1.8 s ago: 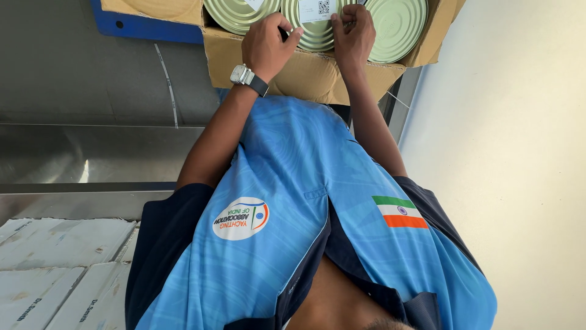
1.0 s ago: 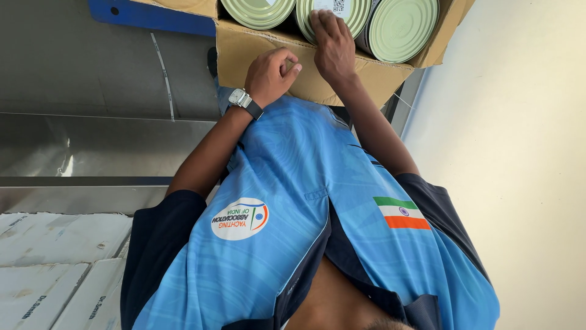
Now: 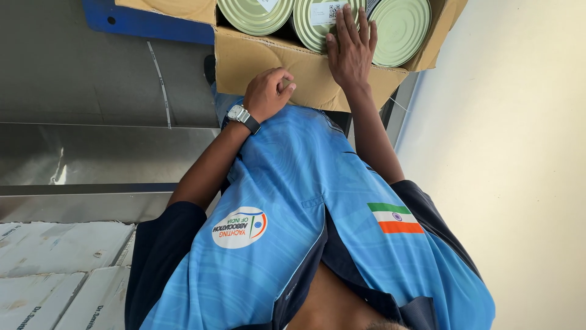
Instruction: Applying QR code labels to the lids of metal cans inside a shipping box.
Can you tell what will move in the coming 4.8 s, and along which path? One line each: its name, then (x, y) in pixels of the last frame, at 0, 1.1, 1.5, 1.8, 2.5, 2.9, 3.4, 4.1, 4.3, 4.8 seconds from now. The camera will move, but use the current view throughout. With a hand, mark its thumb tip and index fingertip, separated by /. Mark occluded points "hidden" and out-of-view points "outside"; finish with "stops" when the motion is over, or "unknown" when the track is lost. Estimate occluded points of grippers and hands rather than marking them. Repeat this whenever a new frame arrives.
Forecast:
left hand: (293, 86)/(289, 79) (292, 89)/(288, 82) (291, 91)/(289, 83) (291, 90)/(288, 82) (291, 91)/(287, 83) (291, 91)/(287, 83) (291, 94)/(287, 85) (120, 10)/(104, 7) outside outside
right hand: (330, 34)/(339, 11) (307, 48)/(324, 21) (294, 42)/(313, 13) (294, 53)/(314, 22) (317, 47)/(341, 19) (318, 42)/(339, 16) (309, 37)/(331, 7) (305, 62)/(323, 41) (297, 67)/(314, 49) (297, 87)/(306, 83)

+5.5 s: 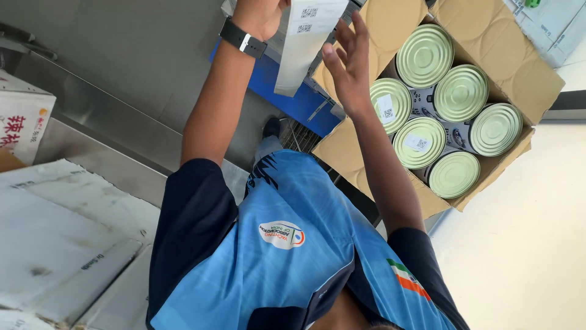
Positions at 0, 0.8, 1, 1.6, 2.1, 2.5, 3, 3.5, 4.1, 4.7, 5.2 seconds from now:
long white strip of QR labels: (305, 32) (325, 47) (331, 53) (324, 68) (304, 59) (378, 119) hidden hidden hidden hidden hidden
white QR code label: (309, 28) (346, 19) (345, 19) (355, 38) (467, 150) (500, 213) (489, 225) (468, 192) (476, 157) (472, 155) (465, 153)
left hand: outside/(284, 1) (319, 35)/(322, 9) (322, 41)/(325, 14) (313, 53)/(315, 39) (285, 87)/(274, 77) (427, 152)/(424, 141) (475, 211)/(470, 211) (453, 193)/(450, 189) (476, 185)/(459, 165) (476, 181)/(461, 162) (477, 179)/(462, 161)
right hand: (330, 54)/(354, 20) (341, 41)/(351, 26) (324, 47)/(336, 32) (370, 49)/(368, 49) (474, 163)/(456, 153) (517, 224)/(499, 219) (506, 234)/(495, 219) (475, 199)/(468, 199) (489, 151)/(494, 156) (484, 147)/(489, 157) (480, 147)/(487, 156)

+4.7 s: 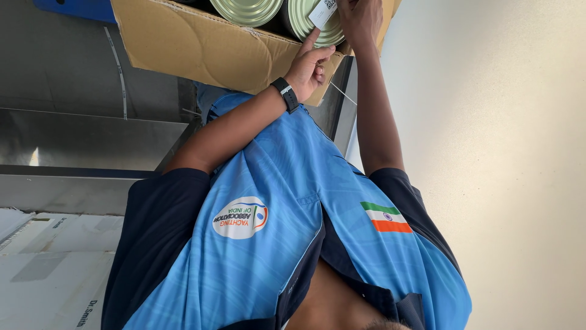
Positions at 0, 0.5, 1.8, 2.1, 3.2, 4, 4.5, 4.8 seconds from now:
white QR code label: (323, 11) (324, 12) (328, 8) (325, 6) (320, 16) (273, 105) stops
left hand: (332, 48)/(321, 27) (331, 45)/(321, 26) (318, 57)/(317, 65) (315, 58)/(314, 66) (315, 59)/(313, 69) (322, 53)/(320, 64) outside outside
right hand: outside/(352, 6) outside/(353, 5) outside (332, 10)/outside (314, 26)/outside (318, 58)/(337, 19) (336, 72)/(357, 67) (359, 106)/(361, 114)

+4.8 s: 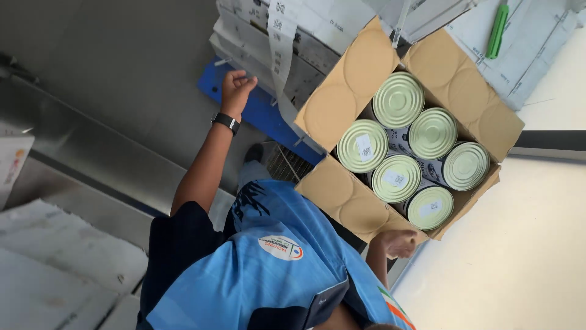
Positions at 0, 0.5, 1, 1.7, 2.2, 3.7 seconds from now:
long white strip of QR labels: (280, 50) (271, 38) (262, 66) (275, 96) (284, 101) (282, 84)
white QR code label: hidden (270, 55) (261, 84) (284, 77) (296, 88) (329, 142)
left hand: (256, 77)/(246, 71) (274, 56)/(264, 48) (246, 32)/(258, 28) (257, 91)/(264, 74) (277, 100)/(279, 82) (319, 136)/(321, 136)
right hand: (415, 232)/(410, 239) (363, 240)/(360, 241) (335, 154)/(337, 154) (301, 78)/(299, 75) (289, 98)/(298, 95) (344, 155)/(350, 145)

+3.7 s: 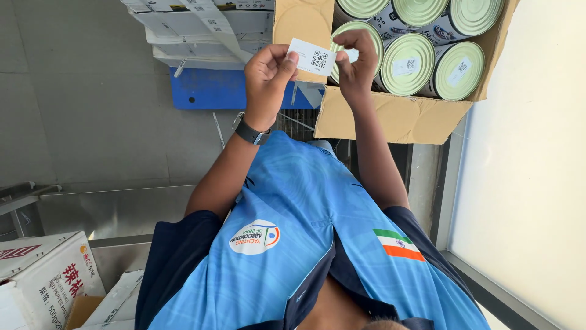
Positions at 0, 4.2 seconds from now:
left hand: (295, 58)/(299, 57) (239, 142)/(236, 144)
right hand: (336, 61)/(340, 44) outside

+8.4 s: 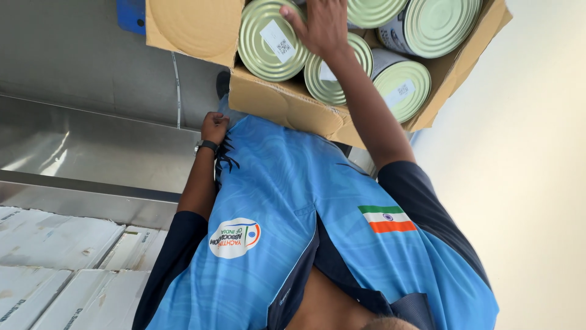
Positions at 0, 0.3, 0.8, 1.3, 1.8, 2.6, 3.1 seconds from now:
left hand: (228, 117)/(221, 115) (221, 110)/(215, 109) outside unknown
right hand: (281, 12)/(294, 6) (298, 4)/outside (315, 2)/outside (308, 40)/(310, 44) outside (175, 55)/(179, 26) outside

